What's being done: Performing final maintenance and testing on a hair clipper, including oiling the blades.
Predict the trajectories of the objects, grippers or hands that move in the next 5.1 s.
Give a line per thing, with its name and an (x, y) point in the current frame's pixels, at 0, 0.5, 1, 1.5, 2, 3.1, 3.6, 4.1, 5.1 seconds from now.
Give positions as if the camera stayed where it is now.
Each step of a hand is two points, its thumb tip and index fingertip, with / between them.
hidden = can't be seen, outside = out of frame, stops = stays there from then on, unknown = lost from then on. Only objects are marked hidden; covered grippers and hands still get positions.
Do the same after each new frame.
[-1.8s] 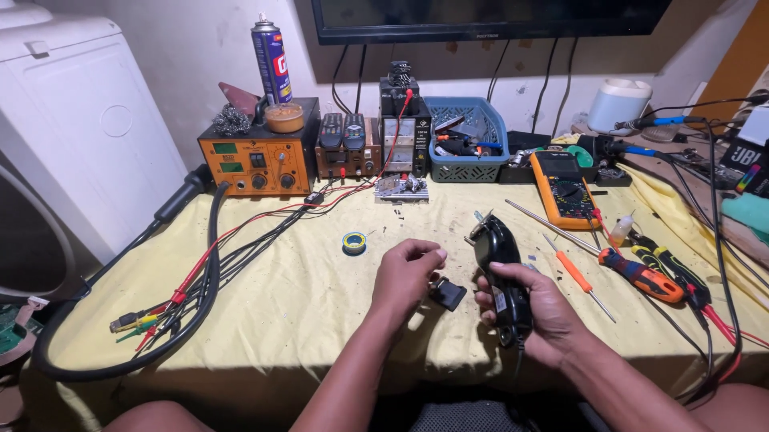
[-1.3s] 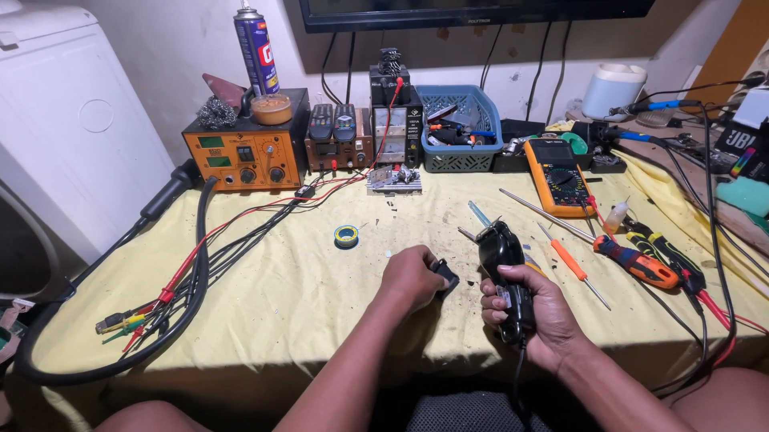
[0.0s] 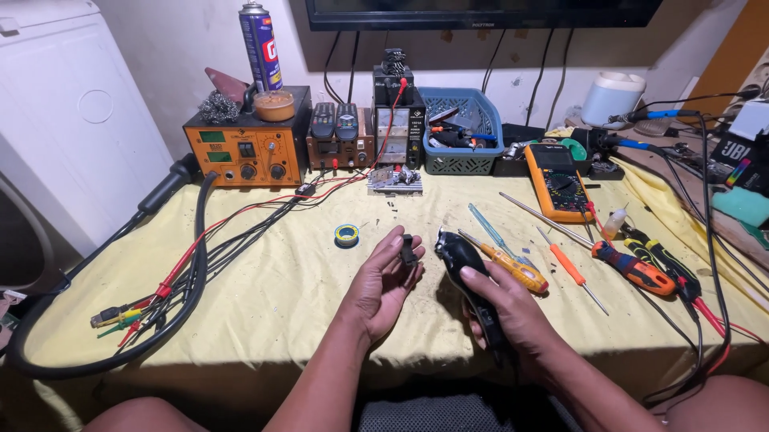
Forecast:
black corded hair clipper: (471, 282) (453, 282) (455, 279) (450, 270) (441, 267) (434, 262) (425, 250) (423, 239) (432, 224)
small black blade guard: (408, 251) (414, 241) (414, 238) (411, 236) (411, 232) (410, 235) (412, 215) (408, 207) (423, 201)
left hand: (401, 241)/(402, 228) (409, 237)/(414, 229) (411, 238)/(416, 231) (409, 234)/(418, 229) (401, 227)/(417, 228) (395, 241)/(414, 237) (427, 246)/(415, 230) (412, 239)/(401, 234) (410, 238)/(403, 234)
right hand: (463, 272)/(459, 271) (441, 282)/(446, 262) (441, 276)/(446, 264) (433, 269)/(447, 263) (423, 273)/(454, 243) (419, 261)/(441, 254) (415, 267)/(442, 234) (408, 256)/(436, 221) (423, 239)/(451, 218)

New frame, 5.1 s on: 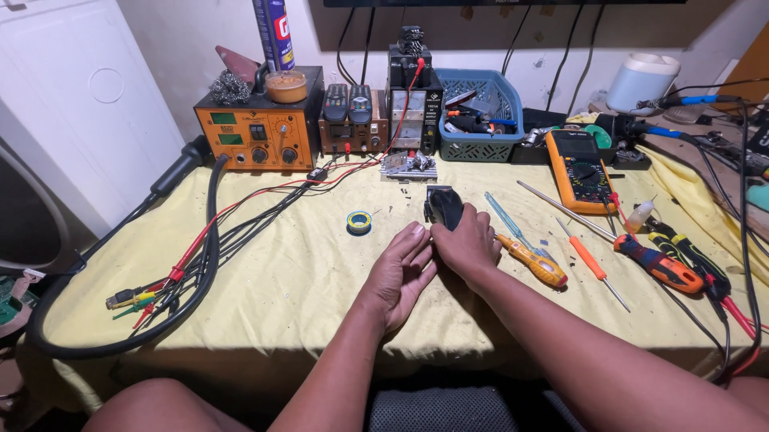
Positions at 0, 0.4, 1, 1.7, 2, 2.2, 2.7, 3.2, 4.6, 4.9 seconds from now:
yellow-handled screwdriver: (535, 263) (535, 263) (544, 277) (507, 211) (527, 158) (533, 134) (500, 129) (501, 134) (491, 124) (491, 124)
light blue utility knife: (506, 220) (501, 213) (499, 219) (511, 187) (520, 120) hidden hidden hidden hidden hidden
large orange and blue screwdriver: (656, 263) (656, 263) (656, 263) (656, 263) (656, 263) (656, 263) (656, 263) (656, 263) (647, 253) (659, 219)
left hand: (425, 228)/(417, 223) (429, 230)/(420, 224) (429, 233)/(424, 228) (436, 242)/(435, 236) (434, 248)/(436, 242) (435, 250)/(436, 245) (440, 256)/(440, 250) (440, 258)/(441, 251) (436, 252)/(436, 244) (437, 252)/(438, 243)
right hand: (438, 228)/(466, 207) (498, 231)/(505, 213) (512, 247)/(522, 244) (521, 192)/(515, 199) (530, 129)/(523, 139) (522, 114)/(520, 118) (483, 115)/(495, 121) (492, 117)/(491, 121) (649, 255)/(648, 253) (663, 208)/(656, 211)

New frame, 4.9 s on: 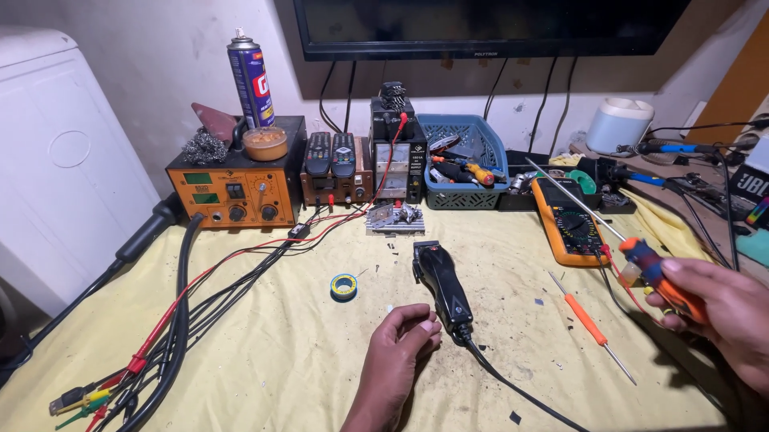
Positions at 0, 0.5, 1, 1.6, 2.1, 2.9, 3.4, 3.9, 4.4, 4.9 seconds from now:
large orange and blue screwdriver: (661, 278) (530, 169) (500, 169) stops
thin orange screwdriver: (585, 319) (585, 319) (585, 319) (584, 315) (539, 265) (444, 168) (444, 176) stops
left hand: (431, 321)/(433, 308) (432, 322)/(435, 313) (433, 320)/(437, 312) (431, 319)/(433, 309) (428, 321)/(431, 310) (433, 314)/(436, 310) (432, 314)/(434, 309) (425, 312)/(432, 312) (425, 314)/(432, 312) (390, 297)/(427, 353)
right hand: (664, 266)/(656, 266) (537, 159)/(535, 166) (507, 159)/(506, 162) (582, 323)/(601, 328) (549, 268)/(539, 278) (457, 178)/(454, 170) (464, 205)/(473, 187) (455, 319)/(464, 285) (457, 317)/(459, 296) (503, 277)/(495, 354)

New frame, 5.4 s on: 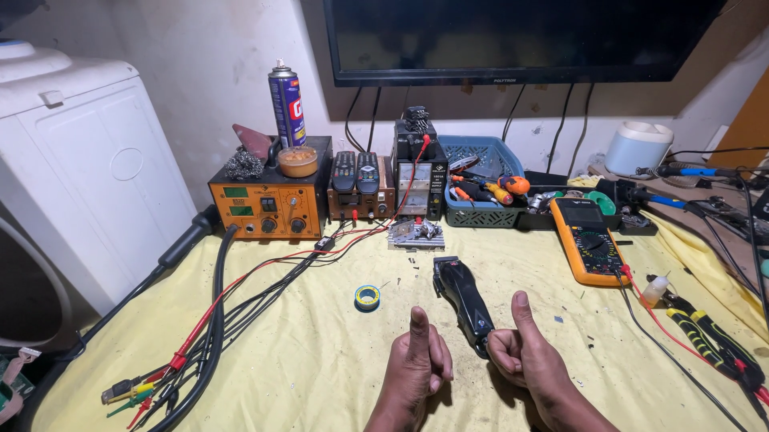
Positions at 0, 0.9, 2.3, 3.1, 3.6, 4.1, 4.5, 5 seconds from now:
small translucent oil bottle: (655, 292) (655, 292) (655, 292) (652, 292) (641, 285) (612, 280) (469, 349) (458, 346)
left hand: (416, 305)/(435, 360) (417, 304)/(453, 341) (435, 309)/(456, 331) (437, 316)/(453, 333) (449, 324)/(453, 335) (461, 332)/(459, 333) (476, 338)/(476, 330) (473, 336)/(469, 332)
right hand: (519, 291)/(514, 367) (491, 295)/(484, 283) (601, 348)/(600, 326) (653, 301)/(651, 280) (649, 286)/(652, 299) (612, 291)/(601, 284) (474, 355)/(454, 346) (496, 359)/(490, 347)

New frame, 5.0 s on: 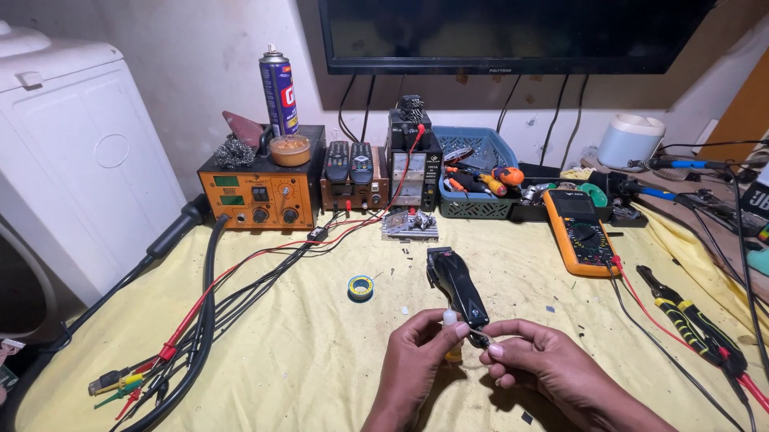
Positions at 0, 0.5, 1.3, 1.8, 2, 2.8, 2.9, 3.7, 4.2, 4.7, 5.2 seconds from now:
left hand: (467, 324)/(462, 320) (470, 326)/(465, 323) (478, 333)/(476, 325) (479, 334)/(480, 322) (479, 336)/(480, 322) (475, 330)/(474, 327) (475, 330)/(474, 326) (471, 328)/(471, 322) (475, 330)/(474, 326) (486, 339)/(483, 336) (487, 344)/(484, 336)
right hand: (489, 347)/(482, 335) (507, 323)/(493, 319) (482, 303)/(471, 303) (482, 308)/(472, 308) (484, 307)/(472, 310) (499, 315)/(487, 300) (501, 317)/(488, 301) (512, 325)/(497, 312) (505, 317)/(504, 306) (491, 320)/(488, 305) (492, 320)/(488, 305)

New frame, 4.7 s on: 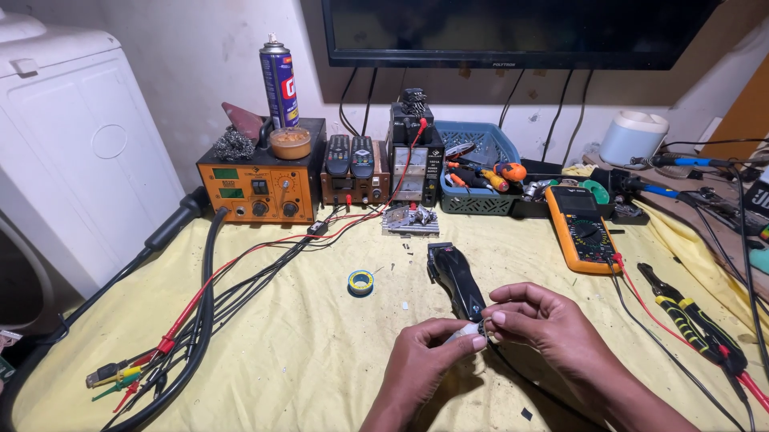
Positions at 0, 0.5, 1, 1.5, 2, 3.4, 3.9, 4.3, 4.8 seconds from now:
small translucent oil bottle: (464, 334) (465, 334) (464, 335) (465, 337) (466, 336) (464, 332) (533, 212) (530, 220) (530, 218)
left hand: (487, 336)/(484, 332) (488, 340)/(485, 332) (488, 340)/(484, 335) (486, 343)/(484, 338) (487, 341)/(484, 335) (487, 355)/(472, 318) (466, 328)/(462, 318) stops
right hand: (492, 316)/(490, 301) (493, 316)/(490, 301) (493, 319)/(486, 299) (488, 323)/(484, 307) (494, 323)/(486, 325) (481, 320)/(482, 309) (539, 207)/(537, 207) (533, 217)/(533, 207) (620, 223)/(628, 221)

